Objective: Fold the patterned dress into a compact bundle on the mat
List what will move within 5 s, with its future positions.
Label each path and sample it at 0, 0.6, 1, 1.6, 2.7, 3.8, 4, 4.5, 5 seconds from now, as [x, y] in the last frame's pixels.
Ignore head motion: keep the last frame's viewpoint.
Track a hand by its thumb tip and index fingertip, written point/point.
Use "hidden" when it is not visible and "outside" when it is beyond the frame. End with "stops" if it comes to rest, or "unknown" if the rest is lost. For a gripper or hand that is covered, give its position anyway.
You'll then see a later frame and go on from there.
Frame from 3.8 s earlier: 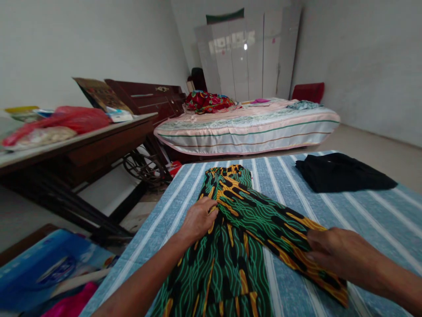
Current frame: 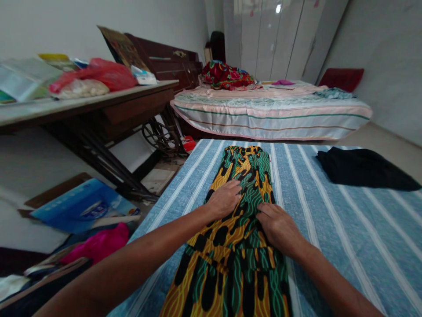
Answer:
green, yellow and black patterned dress: [237, 231] [237, 235] [237, 237] [237, 237] [241, 223] [237, 245] [238, 245] [235, 252] [237, 246]
left hand: [240, 196]/[243, 192] [243, 204]/[240, 191] [244, 204]/[241, 191] [245, 205]/[241, 192] [240, 227]/[232, 206] [235, 262]/[226, 231] [232, 263]/[224, 232] outside/[196, 291] outside/[195, 294]
right hand: [265, 219]/[258, 223] [254, 233]/[250, 237] [258, 244]/[253, 249] [245, 262]/[237, 263] [238, 245]/[251, 208] [234, 265]/[249, 227] [236, 271]/[249, 230] outside outside

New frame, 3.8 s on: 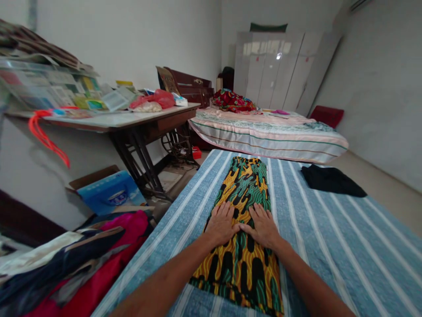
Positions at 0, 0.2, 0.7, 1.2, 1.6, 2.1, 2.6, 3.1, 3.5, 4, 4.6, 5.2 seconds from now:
left hand: [241, 224]/[235, 208] [239, 223]/[234, 208] [215, 255]/[217, 236] [213, 256]/[216, 237] [213, 256]/[216, 237] [214, 257]/[216, 238] [209, 275]/[214, 253] [198, 293]/[221, 273] [205, 291]/[226, 273] [217, 295]/[228, 276] [222, 285]/[225, 282] [224, 299]/[227, 282]
right hand: [241, 224]/[251, 207] [242, 227]/[251, 208] [246, 309]/[245, 264] [243, 302]/[242, 263] [244, 302]/[242, 264] [245, 302]/[243, 265] [249, 312]/[244, 272] [259, 306]/[241, 281] [250, 295]/[238, 275] [258, 286]/[244, 283] [244, 304]/[234, 280] [242, 288]/[233, 273]

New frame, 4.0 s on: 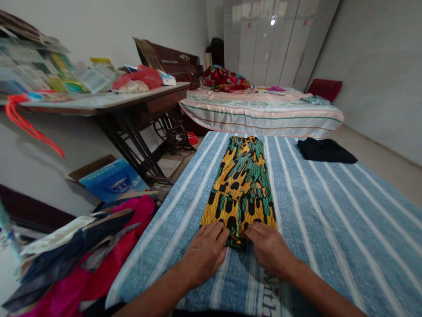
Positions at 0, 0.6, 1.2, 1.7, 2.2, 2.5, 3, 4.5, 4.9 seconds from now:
green, yellow and black patterned dress: [241, 182] [242, 182] [242, 183] [241, 180] [242, 177] [241, 179] [240, 179] [246, 200] [249, 209]
left hand: [222, 248]/[230, 234] [226, 241]/[228, 239] [228, 251]/[229, 239] [225, 234]/[229, 236] [218, 223]/[226, 226] [218, 221]/[223, 225] [214, 221]/[223, 222] [206, 252]/[216, 256] unknown
right hand: [256, 239]/[244, 238] [245, 252]/[235, 237] [243, 242]/[234, 232] [244, 236]/[237, 232] [249, 228]/[241, 228] [249, 232]/[239, 229] [247, 229]/[238, 227] [273, 260]/[263, 261] unknown

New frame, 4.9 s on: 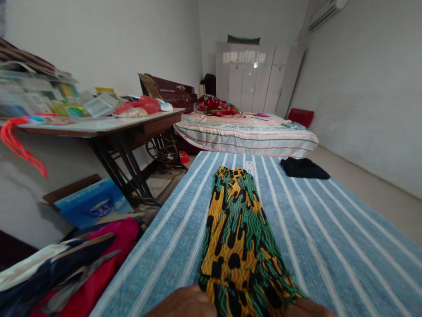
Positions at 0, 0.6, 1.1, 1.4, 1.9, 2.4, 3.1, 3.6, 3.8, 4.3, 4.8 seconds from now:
green, yellow and black patterned dress: [237, 221] [242, 237] [241, 233] [239, 226] [240, 224] [241, 225] [240, 222] [241, 224] [239, 221] [240, 223] [238, 225]

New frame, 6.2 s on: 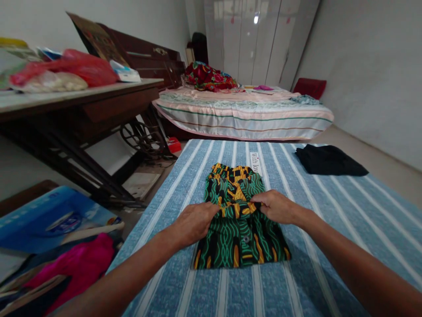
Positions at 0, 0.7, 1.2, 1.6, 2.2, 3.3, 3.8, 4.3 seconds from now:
green, yellow and black patterned dress: [238, 218] [238, 217] [236, 215] [236, 218] [237, 217] [234, 211] [236, 215] [235, 217]
left hand: [206, 219]/[216, 218] [206, 211]/[215, 213] [210, 206]/[211, 208] stops
right hand: [265, 209]/[253, 212] [264, 204]/[256, 209] [260, 200]/[257, 202] [257, 200]/[254, 202] [257, 200]/[251, 201] [262, 256]/[250, 245] [232, 219]/[248, 223] [236, 228]/[245, 226]

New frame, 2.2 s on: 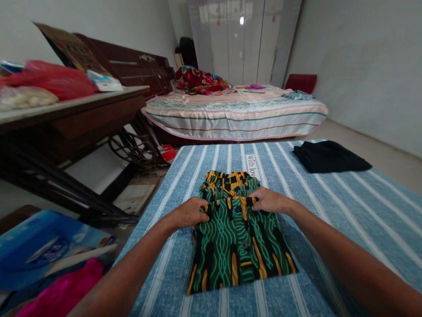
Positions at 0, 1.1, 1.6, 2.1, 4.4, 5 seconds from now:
green, yellow and black patterned dress: [236, 232] [232, 228] [235, 231] [234, 233] [233, 230] [235, 221]
right hand: [257, 209]/[251, 212] [267, 284]/[252, 269] [231, 236]/[249, 238] [235, 247]/[246, 243] [225, 227]/[227, 233] [222, 175]/[223, 166]

